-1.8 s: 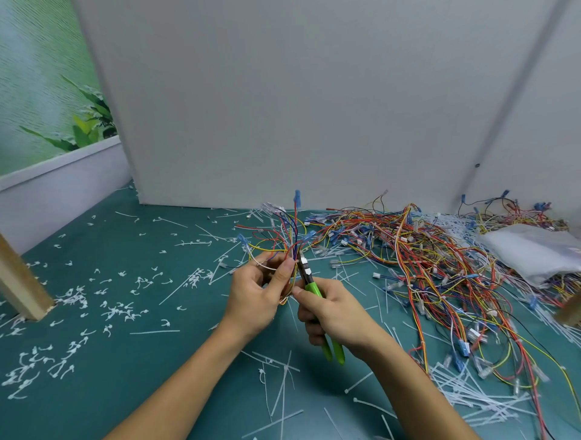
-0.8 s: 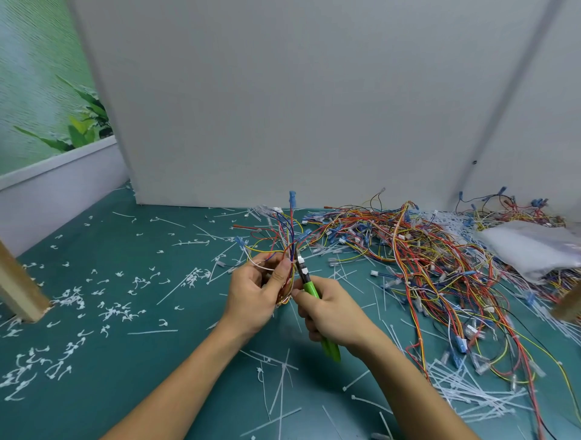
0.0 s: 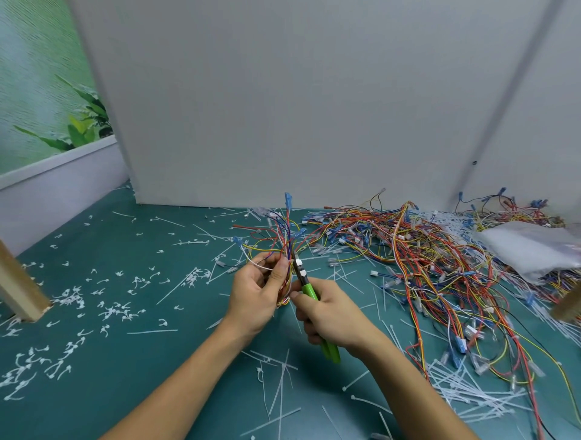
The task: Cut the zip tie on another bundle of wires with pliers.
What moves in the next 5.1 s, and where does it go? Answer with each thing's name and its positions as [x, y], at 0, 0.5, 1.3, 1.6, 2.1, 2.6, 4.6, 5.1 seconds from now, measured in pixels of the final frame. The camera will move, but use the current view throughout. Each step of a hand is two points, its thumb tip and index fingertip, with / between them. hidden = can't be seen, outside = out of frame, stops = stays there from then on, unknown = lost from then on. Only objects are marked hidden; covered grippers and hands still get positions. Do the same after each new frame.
green-handled cutting pliers: [310, 293] [309, 292] [308, 294] [307, 296] [319, 288] [341, 272] [328, 275] [331, 275]
bundle of multicolored wires: [283, 252] [282, 251] [279, 248] [280, 249] [285, 250] [273, 255] [259, 281] [259, 248]
left hand: [286, 262]/[289, 262] [286, 261]/[283, 259] [282, 259]/[281, 256] [284, 259]/[286, 255] [285, 259]/[285, 260] [271, 250]/[271, 248] [294, 306]/[294, 299] [284, 256]/[283, 254]
right hand: [292, 293]/[290, 302] [288, 293]/[291, 302] [289, 294]/[284, 300] [288, 295]/[282, 299] [305, 287]/[293, 289] [319, 266]/[318, 262] [307, 268]/[307, 266] [306, 266]/[307, 260]

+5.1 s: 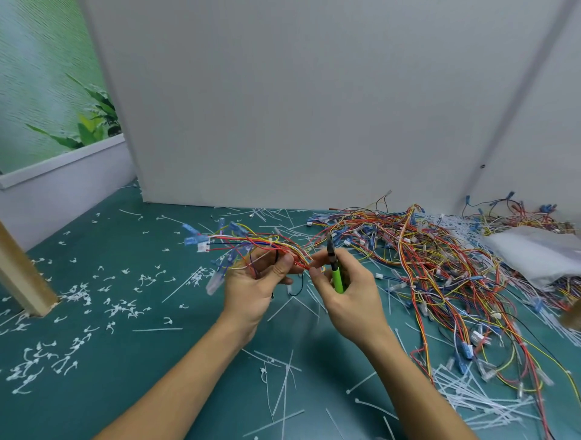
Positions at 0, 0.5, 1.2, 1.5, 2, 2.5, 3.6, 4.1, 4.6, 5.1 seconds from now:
green-handled cutting pliers: [337, 277] [328, 279] [348, 269] [348, 270] [341, 270] [340, 272] [341, 275] [355, 269] [344, 284] [309, 286]
bundle of multicolored wires: [265, 249] [279, 246] [272, 253] [272, 255] [269, 260] [269, 259] [263, 261] [264, 261] [249, 250] [246, 248]
left hand: [290, 257]/[288, 255] [285, 256]/[297, 263] [297, 265]/[305, 268] [311, 276]/[308, 266] [311, 275]/[312, 267] [314, 283]/[313, 278] [300, 277]/[303, 273] [310, 273]/[312, 272] [275, 249]/[276, 251] [279, 253]/[280, 242]
right hand: [311, 268]/[312, 261] [299, 276]/[303, 267] [321, 261]/[324, 261] [318, 264]/[323, 260] [312, 270]/[317, 262] [313, 268]/[319, 260] [312, 271]/[316, 269] [334, 255]/[334, 253] [338, 257]/[336, 257] [306, 305]/[297, 263]

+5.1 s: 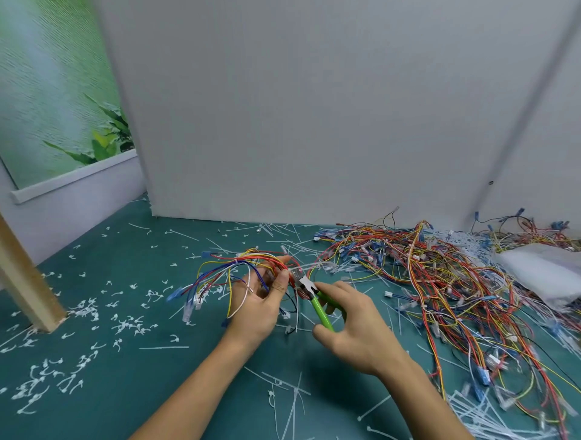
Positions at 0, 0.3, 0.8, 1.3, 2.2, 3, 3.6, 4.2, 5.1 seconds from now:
left hand: [288, 270]/[288, 260] [288, 271]/[289, 258] [292, 275]/[291, 274] [294, 279]/[293, 275] [292, 275]/[290, 274] [292, 276]/[292, 273] [291, 276]/[290, 273] [295, 275]/[295, 275] [296, 278]/[298, 279]
right hand: [315, 325]/[306, 281] [318, 324]/[305, 279] [313, 312]/[309, 309] [313, 316]/[305, 298] [306, 299]/[301, 280] [309, 303]/[312, 305] [309, 307]/[308, 290] [308, 302]/[311, 313] [308, 301]/[310, 312]

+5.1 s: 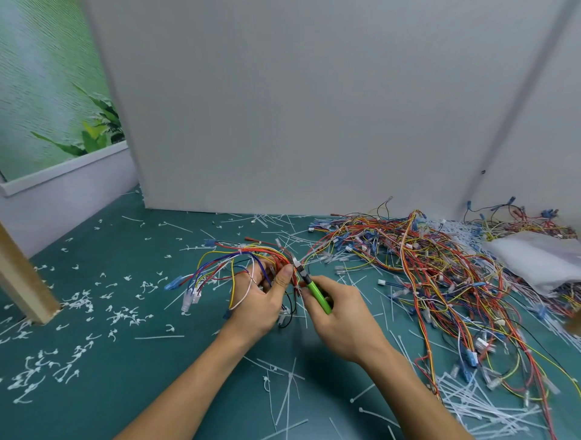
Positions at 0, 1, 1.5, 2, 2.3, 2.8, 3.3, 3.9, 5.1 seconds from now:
left hand: [290, 267]/[291, 268] [291, 267]/[293, 270] [289, 267]/[293, 269] [287, 264]/[289, 266] [287, 263]/[288, 266] [292, 272]/[294, 274] [289, 274]/[284, 276] [287, 281]/[285, 281] [285, 272]/[283, 278]
right hand: [302, 289]/[304, 300] [304, 291]/[304, 299] [305, 294]/[302, 292] [304, 296]/[301, 290] [304, 294]/[299, 290] [304, 296]/[304, 296] [300, 301]/[302, 308] [299, 302]/[298, 310] [304, 303]/[296, 296]

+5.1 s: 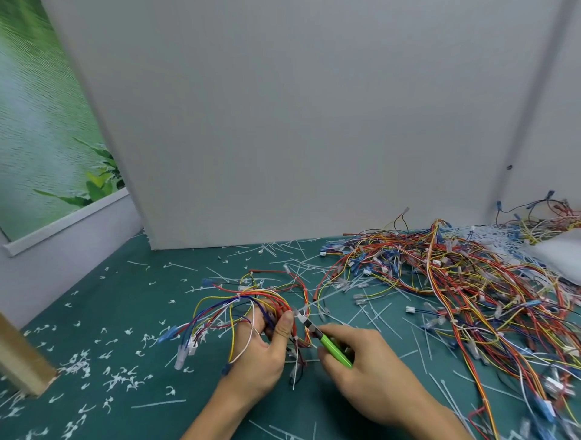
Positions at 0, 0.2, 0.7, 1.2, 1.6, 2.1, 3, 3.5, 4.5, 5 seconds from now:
green-handled cutting pliers: [327, 342] [327, 342] [328, 340] [328, 341] [328, 343] [330, 338] [347, 316] [345, 314] [363, 304] [387, 293]
bundle of multicolored wires: [251, 302] [251, 302] [254, 304] [255, 305] [255, 306] [261, 310] [261, 325] [266, 333] [281, 327] [236, 311]
left hand: [292, 314]/[291, 320] [293, 314]/[291, 319] [295, 317]/[293, 320] [296, 317]/[294, 320] [297, 315]/[294, 322] [304, 322]/[304, 322] [302, 324]/[312, 343] [299, 352]/[316, 364] [324, 352]/[325, 343] [281, 302]/[285, 289]
right hand: [319, 350]/[308, 341] [315, 348]/[306, 336] [323, 349]/[311, 339] [322, 349]/[311, 342] [316, 350]/[306, 346] [319, 343]/[309, 335] [331, 322]/[327, 324] [321, 326]/[325, 319] [336, 316]/[342, 310] [369, 297]/[368, 286]

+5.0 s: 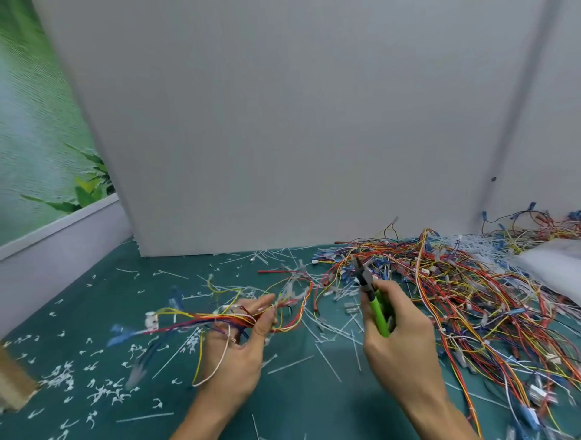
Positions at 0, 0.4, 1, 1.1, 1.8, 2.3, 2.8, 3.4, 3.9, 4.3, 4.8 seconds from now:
green-handled cutting pliers: [377, 303] [314, 351] [320, 347] [319, 349] [321, 350] [322, 351] [326, 340] [328, 336] [321, 338] [331, 334] [328, 335]
bundle of multicolored wires: [227, 321] [227, 329] [228, 331] [227, 332] [229, 334] [232, 339] [231, 331] [240, 332] [255, 353] [251, 350] [251, 350]
left hand: [272, 312]/[276, 299] [278, 321]/[285, 303] [279, 319]/[285, 301] [281, 318]/[286, 300] [281, 321]/[289, 304] [283, 324]/[297, 309] [283, 321]/[292, 309] [295, 331]/[289, 324] [316, 363]/[315, 370] [307, 344]/[313, 339] [308, 354]/[309, 352]
right hand: [359, 307]/[358, 295] [307, 362]/[303, 330] [315, 361]/[306, 327] [315, 360]/[307, 327] [318, 357]/[310, 328] [320, 359]/[314, 334] [323, 354]/[317, 336] [315, 342]/[314, 326] [307, 345]/[310, 323] [308, 338]/[316, 331] [315, 349]/[311, 335]

